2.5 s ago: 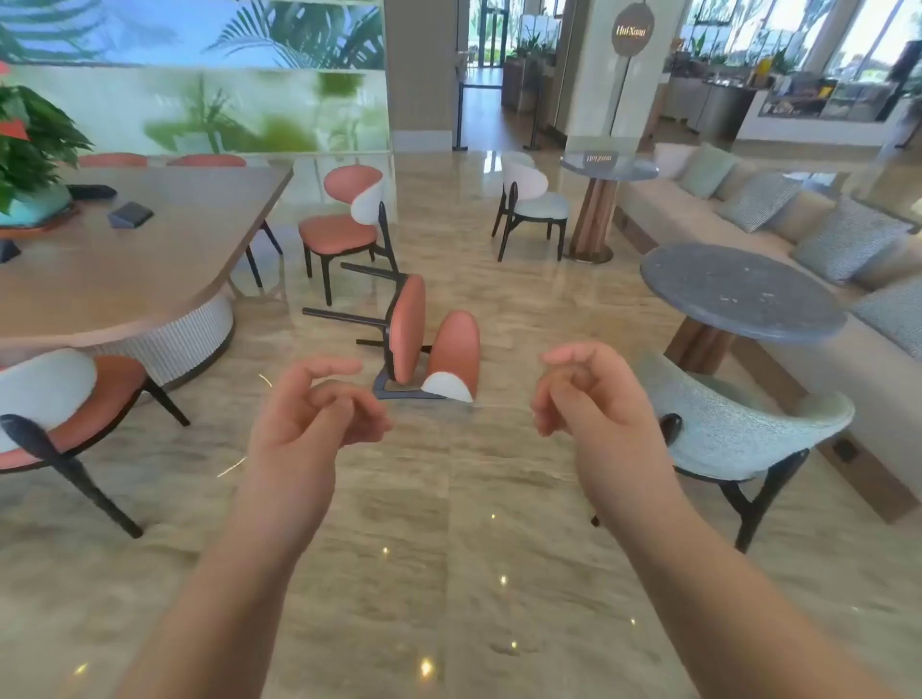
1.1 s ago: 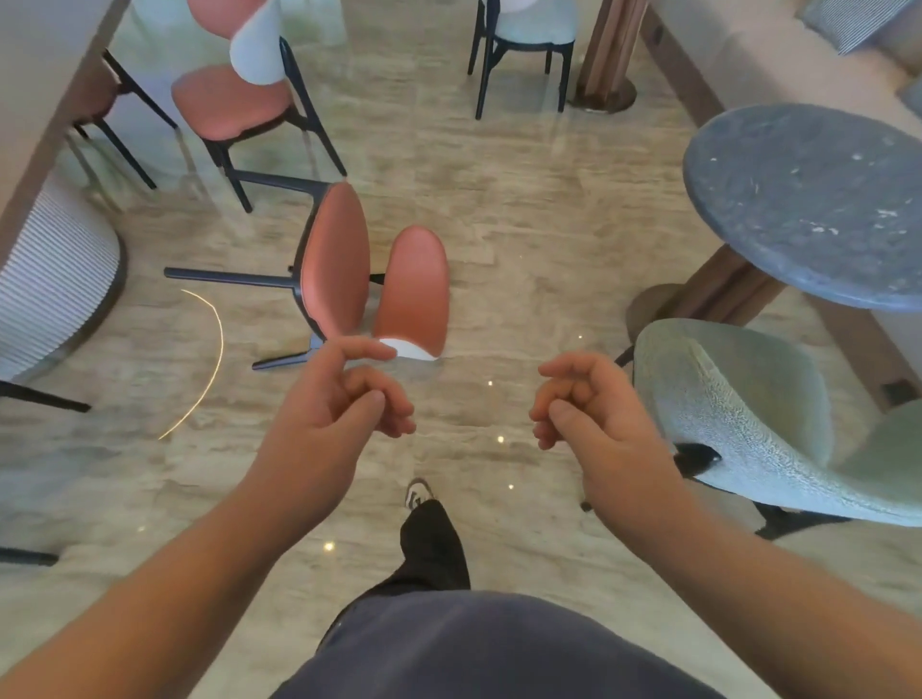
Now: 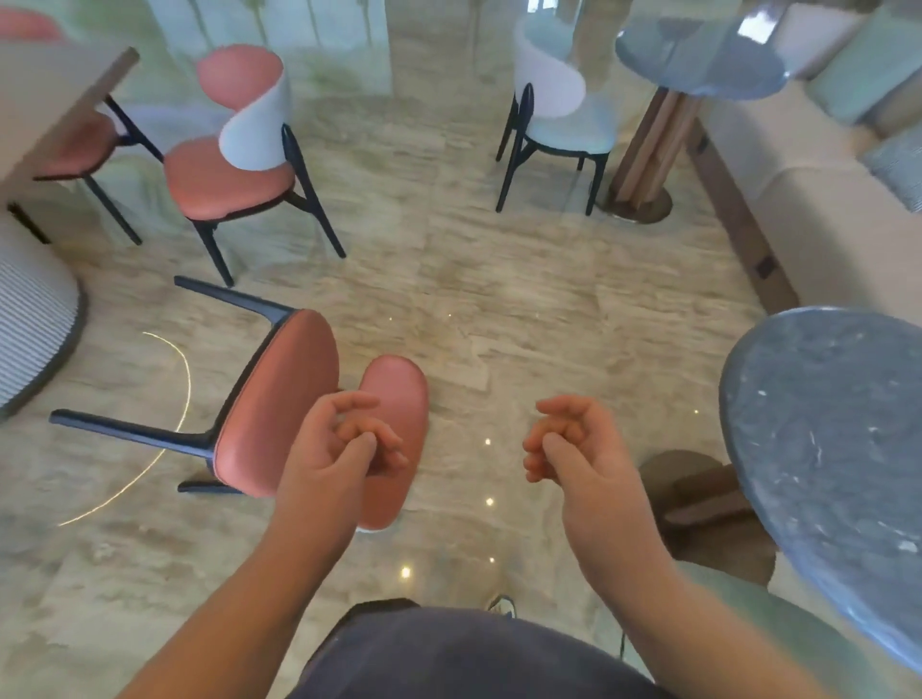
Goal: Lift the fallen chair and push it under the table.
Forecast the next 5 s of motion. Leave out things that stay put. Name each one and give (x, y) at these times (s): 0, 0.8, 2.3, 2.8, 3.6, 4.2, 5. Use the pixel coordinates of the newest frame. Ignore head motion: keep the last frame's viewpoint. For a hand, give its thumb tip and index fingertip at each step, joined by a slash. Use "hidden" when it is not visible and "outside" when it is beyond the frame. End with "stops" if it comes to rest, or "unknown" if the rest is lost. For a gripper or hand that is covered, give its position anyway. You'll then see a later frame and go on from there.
coral chair with curved backrest and black legs: (295, 404) (295, 404) (295, 404) (295, 404) (354, 444) (350, 438) (267, 381)
left hand: (361, 438)/(376, 407) (274, 324)/(272, 292) (346, 458)/(342, 447) (409, 464)/(408, 460) (401, 495)/(394, 497) (395, 489)/(389, 493) (324, 447)/(329, 453)
right hand: (547, 438)/(534, 412) (411, 246)/(393, 228) (368, 426)/(364, 430) (418, 447)/(414, 450) (419, 428)/(417, 429) (413, 419)/(412, 420) (357, 365)/(363, 366)

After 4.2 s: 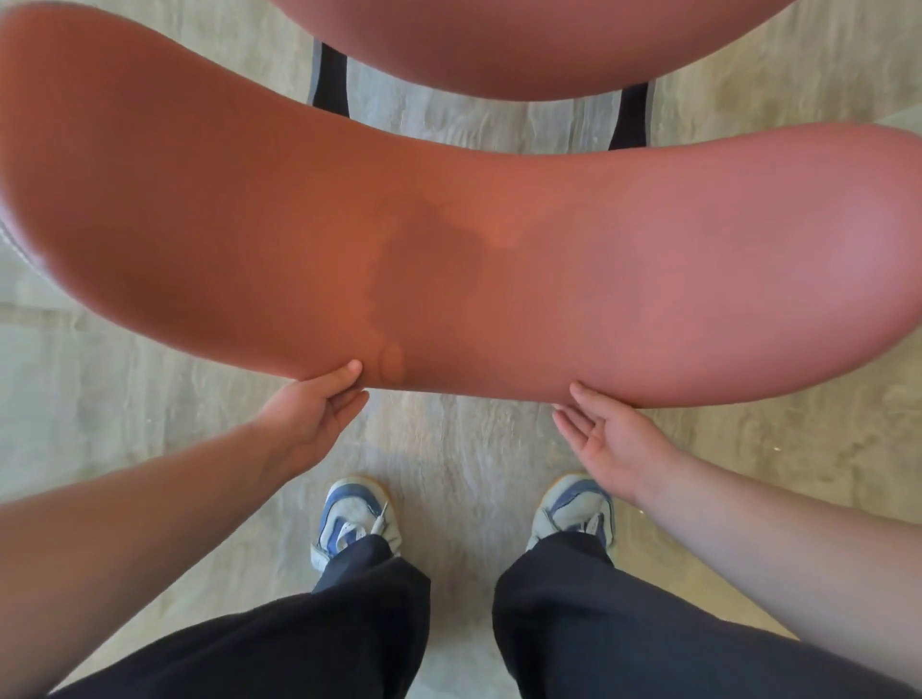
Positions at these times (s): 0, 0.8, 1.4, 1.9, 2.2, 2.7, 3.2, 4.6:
coral chair with curved backrest and black legs: (483, 209) outside hidden hidden hidden hidden hidden hidden
left hand: (361, 369)/(360, 352) outside/(170, 19) unknown
right hand: (566, 388)/(565, 377) outside/(888, 77) unknown

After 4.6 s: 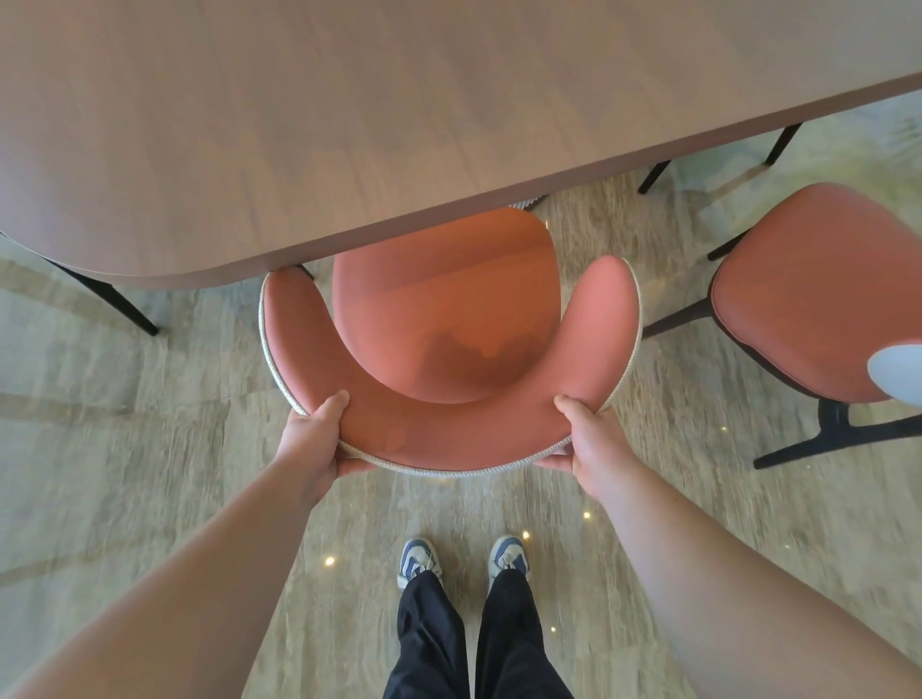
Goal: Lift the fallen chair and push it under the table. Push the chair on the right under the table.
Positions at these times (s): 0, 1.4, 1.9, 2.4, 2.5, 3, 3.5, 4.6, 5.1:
left hand: (349, 395)/(343, 401) (401, 414)/(403, 413) (349, 367)/(325, 320) (348, 354)/(316, 315) (350, 355)/(320, 317) (330, 413)/(321, 362) (275, 433)/(281, 375) (372, 490)/(374, 426) (354, 484)/(323, 453)
right hand: (554, 399)/(552, 399) (498, 414)/(497, 402) (548, 369)/(565, 319) (554, 357)/(582, 316) (553, 359)/(581, 318) (560, 413)/(570, 370) (556, 450)/(561, 384) (671, 512)/(641, 457) (659, 413)/(640, 378)

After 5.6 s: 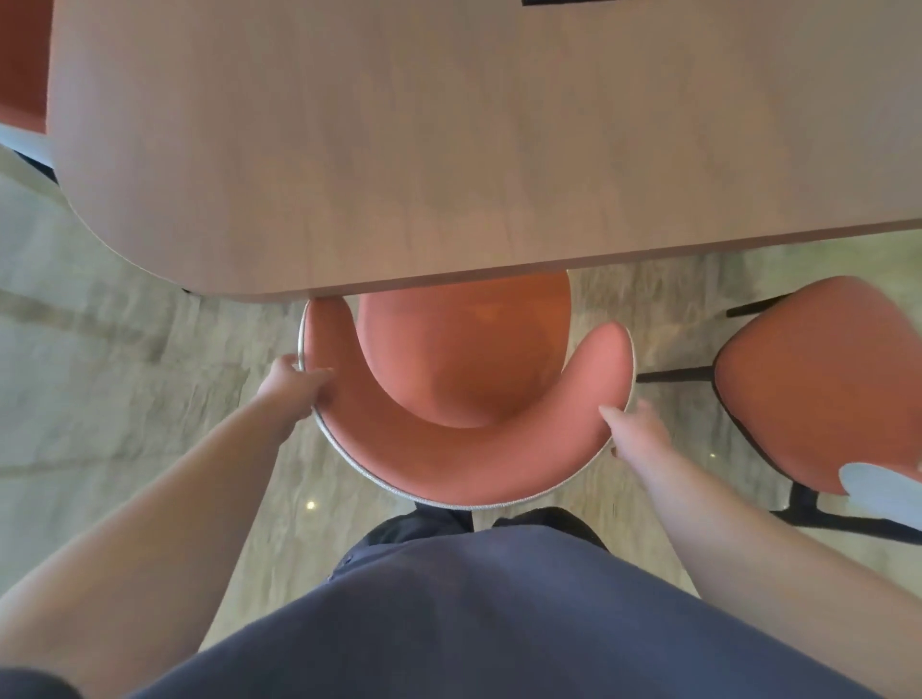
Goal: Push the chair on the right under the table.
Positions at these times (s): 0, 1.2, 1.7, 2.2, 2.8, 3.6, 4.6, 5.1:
coral chair with curved backrest and black legs: (467, 396) (469, 401) (467, 390) (472, 382) (469, 380) (727, 361) stops
left hand: (333, 370)/(293, 358) (327, 355)/(317, 356) (329, 355)/(321, 361) (332, 342)/(324, 352) (335, 335)/(326, 346) (351, 318)/(348, 307) outside outside
right hand: (603, 409)/(622, 405) (604, 358)/(613, 353) (601, 324)/(609, 321) (604, 314)/(614, 314) (600, 311)/(612, 313) (658, 331)/(658, 304) outside outside

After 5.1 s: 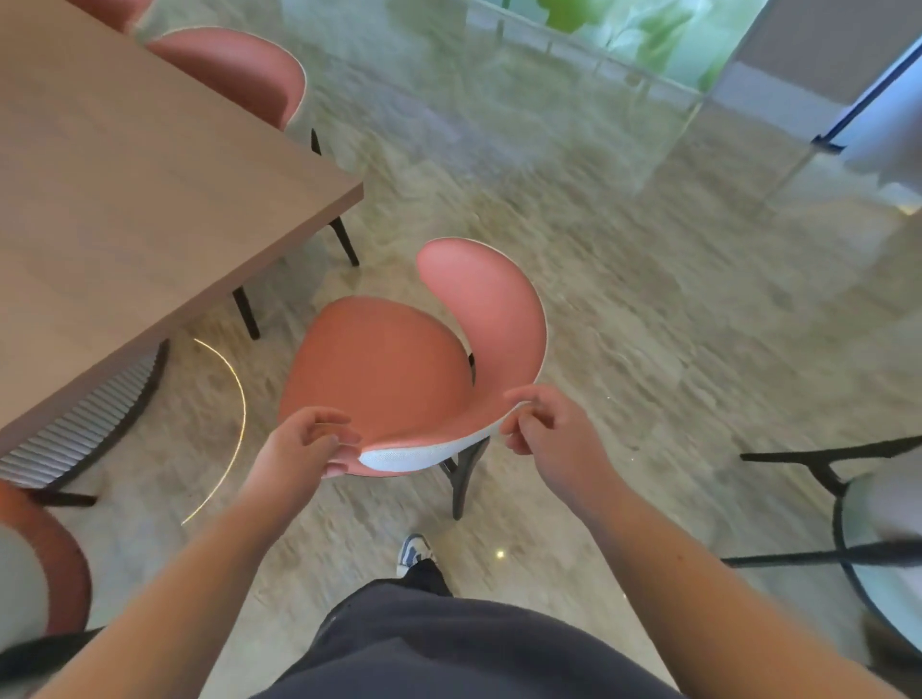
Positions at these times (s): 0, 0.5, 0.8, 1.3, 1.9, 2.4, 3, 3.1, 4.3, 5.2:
coral chair with curved backrest and black legs: (425, 378) (425, 378) (425, 378) (421, 412) (430, 417) (433, 416) (415, 425) (410, 426) (349, 438) (332, 442)
left hand: (323, 443)/(346, 423) (363, 348)/(380, 329) (365, 351)/(374, 332) (427, 406)/(377, 419) (429, 415)/(425, 449) (427, 430)/(420, 447) (385, 438)/(379, 456) (372, 440)/(364, 461) (167, 418)/(158, 435) (136, 418)/(128, 431)
right hand: (534, 414)/(507, 399) (542, 299)/(522, 291) (499, 262)/(483, 259) (475, 249)/(458, 236) (455, 268)/(462, 253) (461, 265)/(459, 259) (447, 266)/(447, 260) (441, 266)/(442, 260) (354, 261)/(364, 258) (333, 265)/(349, 260)

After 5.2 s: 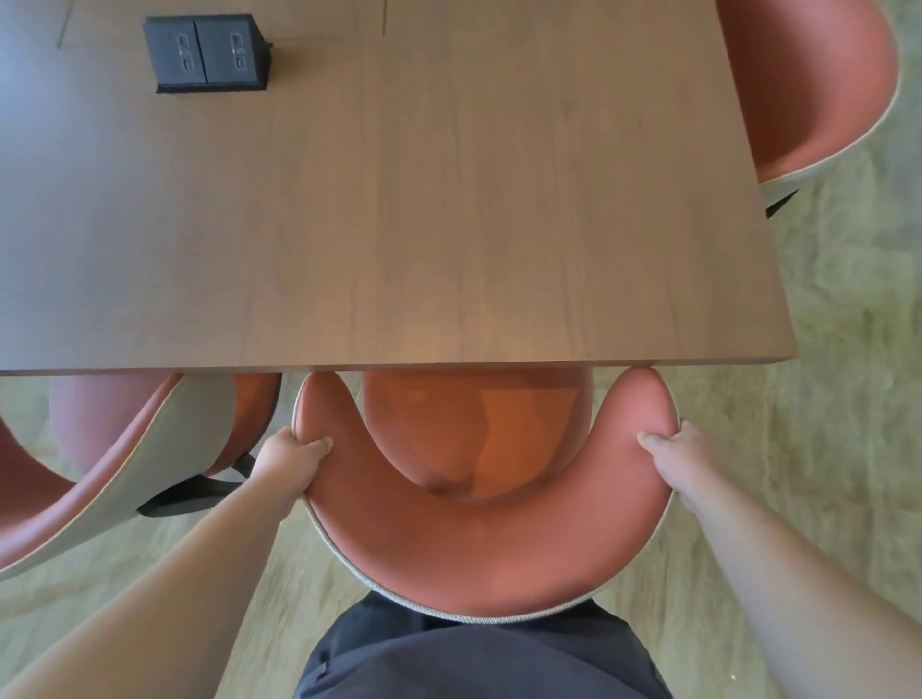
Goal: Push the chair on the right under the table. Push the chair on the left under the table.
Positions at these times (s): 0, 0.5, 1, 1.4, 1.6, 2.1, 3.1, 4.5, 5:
coral chair with curved backrest and black legs: (480, 478) (476, 474) (471, 463) (469, 458) (468, 456) (470, 456) (464, 459) (458, 488) (458, 488)
left hand: (327, 438)/(316, 440) (328, 435)/(317, 442) (326, 426)/(315, 432) (327, 420)/(316, 427) (327, 419)/(316, 425) (328, 420)/(315, 424) (349, 458)/(317, 410) (278, 530)/(322, 505) outside/(172, 681)
right hand: (637, 433)/(663, 429) (634, 437)/(651, 441) (627, 425)/(644, 432) (622, 418)/(645, 423) (621, 414)/(650, 417) (621, 416)/(651, 416) (590, 491)/(629, 444) (628, 521)/(600, 480) outside

